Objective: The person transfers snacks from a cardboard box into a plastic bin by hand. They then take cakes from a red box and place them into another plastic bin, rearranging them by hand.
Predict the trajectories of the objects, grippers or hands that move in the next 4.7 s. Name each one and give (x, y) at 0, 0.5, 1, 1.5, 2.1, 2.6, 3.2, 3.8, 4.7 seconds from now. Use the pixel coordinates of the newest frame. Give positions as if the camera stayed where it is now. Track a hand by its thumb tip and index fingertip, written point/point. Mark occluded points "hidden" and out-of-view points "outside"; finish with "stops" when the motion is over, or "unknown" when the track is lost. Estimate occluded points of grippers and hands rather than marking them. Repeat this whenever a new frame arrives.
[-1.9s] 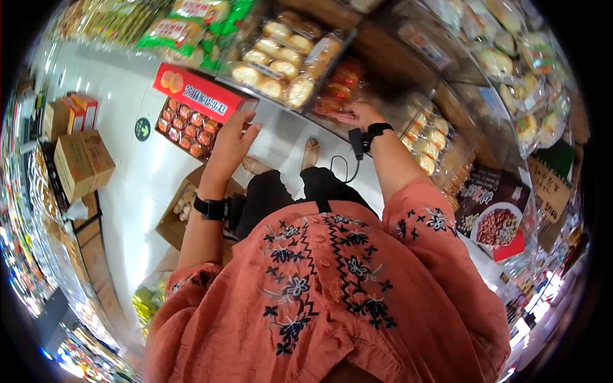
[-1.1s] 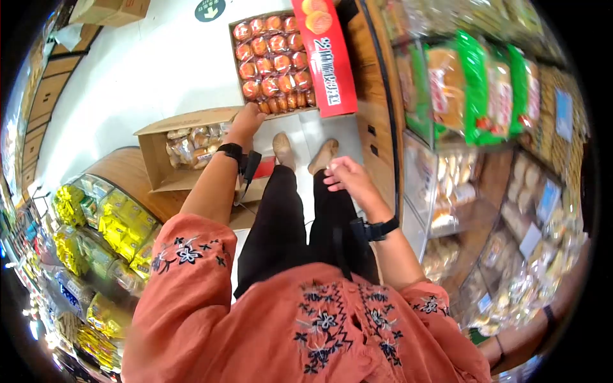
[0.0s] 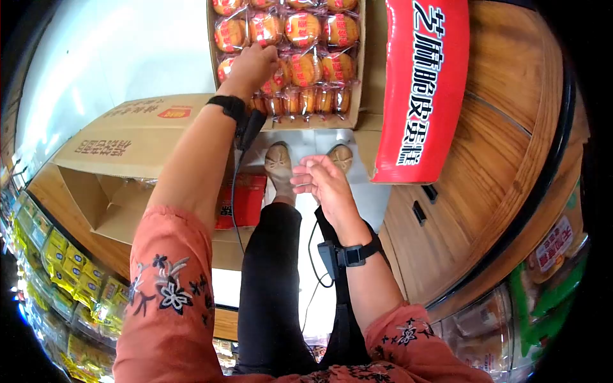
wrapped round cake with red print: (274, 76) (304, 148) (313, 156) (317, 170) outside hidden outside outside outside
wrapped round cake with red print: (227, 70) (227, 70) (243, 70) (257, 102) outside hidden outside (460, 370) (464, 335)
left hand: (275, 64)/(270, 59) (292, 140)/(294, 128) (246, 68)/(229, 57) (260, 94)/(251, 85) outside/(316, 365) unknown
right hand: (312, 163)/(304, 162) (292, 163)/(313, 131) (320, 156)/(315, 140) (326, 170)/(317, 155) outside outside outside outside outside

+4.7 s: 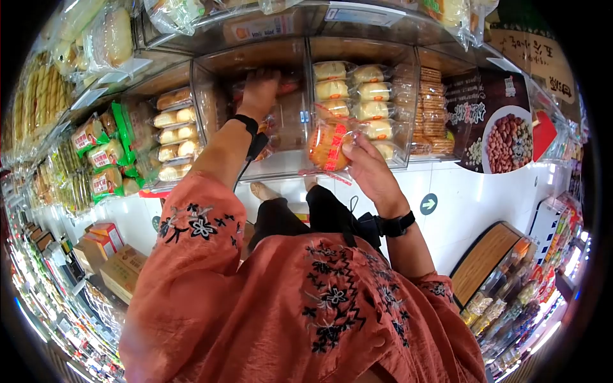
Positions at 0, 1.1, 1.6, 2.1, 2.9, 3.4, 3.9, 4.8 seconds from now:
wrapped round cake with red print: (330, 146) (264, 101) (280, 135) (279, 111) (288, 102) stops
left hand: (271, 84)/(275, 77) (257, 107)/(258, 99) (254, 142)/(250, 95) (267, 121)/(261, 102) (278, 107)/(273, 93) (272, 105)/(276, 92) (252, 119)/(246, 112) (197, 232)/(196, 228)
right hand: (350, 143)/(340, 128) (306, 136)/(302, 125) (291, 150)/(292, 128) (300, 140)/(302, 116) (293, 150)/(293, 135) (287, 161)/(287, 148) (277, 164)/(275, 157) (249, 148)/(252, 135)

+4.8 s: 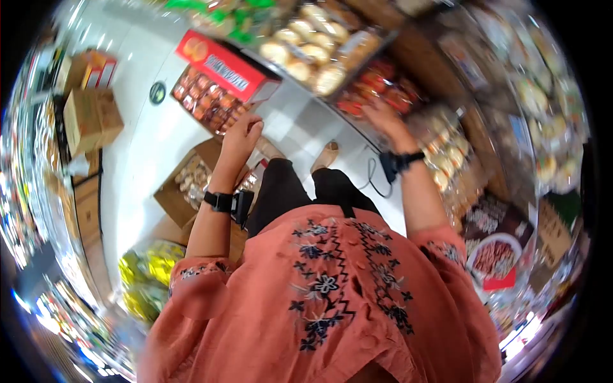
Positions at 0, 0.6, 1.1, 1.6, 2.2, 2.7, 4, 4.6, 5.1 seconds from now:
wrapped round cake with red print: hidden (220, 99) (220, 99) (219, 104) (226, 110) (255, 126) (253, 123) (461, 187) (448, 200)
wrapped round cake with red print: hidden (227, 90) (227, 90) (227, 90) (227, 90) (234, 90) (184, 103) (429, 116) (406, 119)
left hand: (259, 125)/(257, 120) (211, 119)/(206, 117) (221, 97)/(221, 90) (215, 107)/(215, 104) (218, 116)/(222, 119) (235, 87)/(236, 93) (177, 110)/(187, 99) (411, 116)/(415, 94) (396, 119)/(408, 111)
right hand: (363, 106)/(366, 99) (238, 134)/(240, 134) (248, 128)/(248, 130) (242, 127)/(243, 130) (225, 108)/(230, 106) (253, 123)/(258, 123) (259, 124)/(266, 107) (466, 193)/(463, 180) (454, 205)/(451, 191)

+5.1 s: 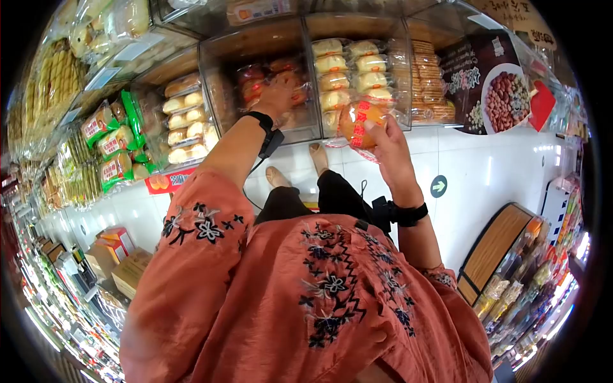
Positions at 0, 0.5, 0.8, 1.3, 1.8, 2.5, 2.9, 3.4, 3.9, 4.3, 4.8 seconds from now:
wrapped round cake with red print: (361, 124) (343, 112) (311, 105) (275, 105) (284, 100) (274, 110) (280, 113) (284, 115) (283, 119) hidden hidden
left hand: (290, 100)/(292, 84) (285, 94)/(281, 81) (297, 102)/(300, 97) (276, 107)/(267, 90) (278, 103)/(282, 94) (221, 150)/(220, 140) (213, 173)/(214, 162) (210, 190)/(214, 182) (211, 200)/(216, 192) (216, 218)/(223, 220) (192, 234)/(196, 234)
right hand: (371, 122)/(367, 109) (352, 112)/(350, 100) (320, 102)/(316, 91) (341, 110)/(336, 103) (295, 109)/(301, 94) (276, 108)/(273, 97) (277, 108)/(276, 101) (276, 109)/(274, 100) (282, 127)/(283, 122) (214, 204)/(219, 202) (208, 226)/(211, 224)

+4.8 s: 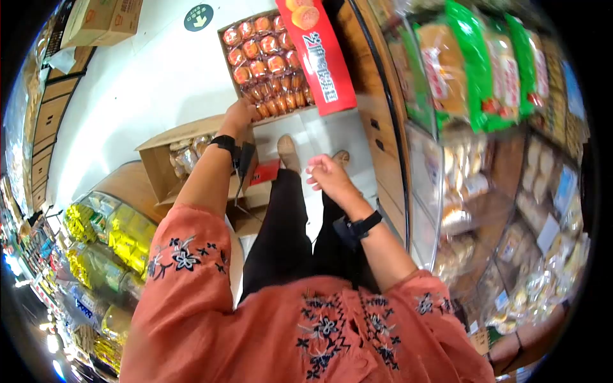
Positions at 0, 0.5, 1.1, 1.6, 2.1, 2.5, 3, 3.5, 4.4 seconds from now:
wrapped round cake with red print: (242, 75) (243, 72) (250, 90) (264, 104) (280, 111) (287, 110) (289, 122) (410, 239) (450, 308)
wrapped round cake with red print: (259, 69) (259, 69) (259, 69) (259, 69) (259, 69) (262, 69) (268, 72) (385, 165) (435, 250)
left hand: (253, 107)/(251, 110) (244, 73)/(237, 69) (254, 79)/(244, 76) (262, 95)/(259, 95) (269, 75)/(267, 79) (260, 61)/(260, 69) (264, 67)/(268, 68) (395, 174)/(389, 141) (431, 256)/(437, 252)
right hand: (310, 168)/(308, 164) (302, 127)/(299, 129) (288, 111)/(284, 114) (290, 108)/(286, 111) (283, 104)/(283, 106) (290, 103)/(289, 105) (294, 115)/(290, 118) (422, 250)/(414, 227) (457, 316)/(457, 303)

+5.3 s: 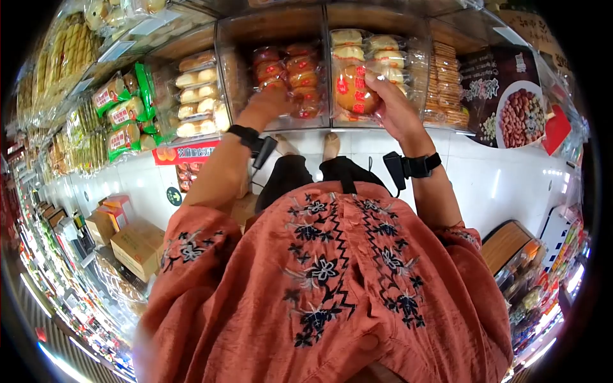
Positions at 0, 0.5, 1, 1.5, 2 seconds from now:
wrapped round cake with red print: (357, 90) (281, 75) (271, 93) (272, 88) (271, 86)
left hand: (292, 102)/(282, 98) (283, 81)/(279, 70) (268, 113)/(265, 96) (270, 103)/(261, 94) (268, 109)/(268, 98)
right hand: (371, 77)/(358, 79) (295, 78)/(294, 73) (288, 89)/(286, 87) (287, 89)/(286, 88) (291, 94)/(283, 87)

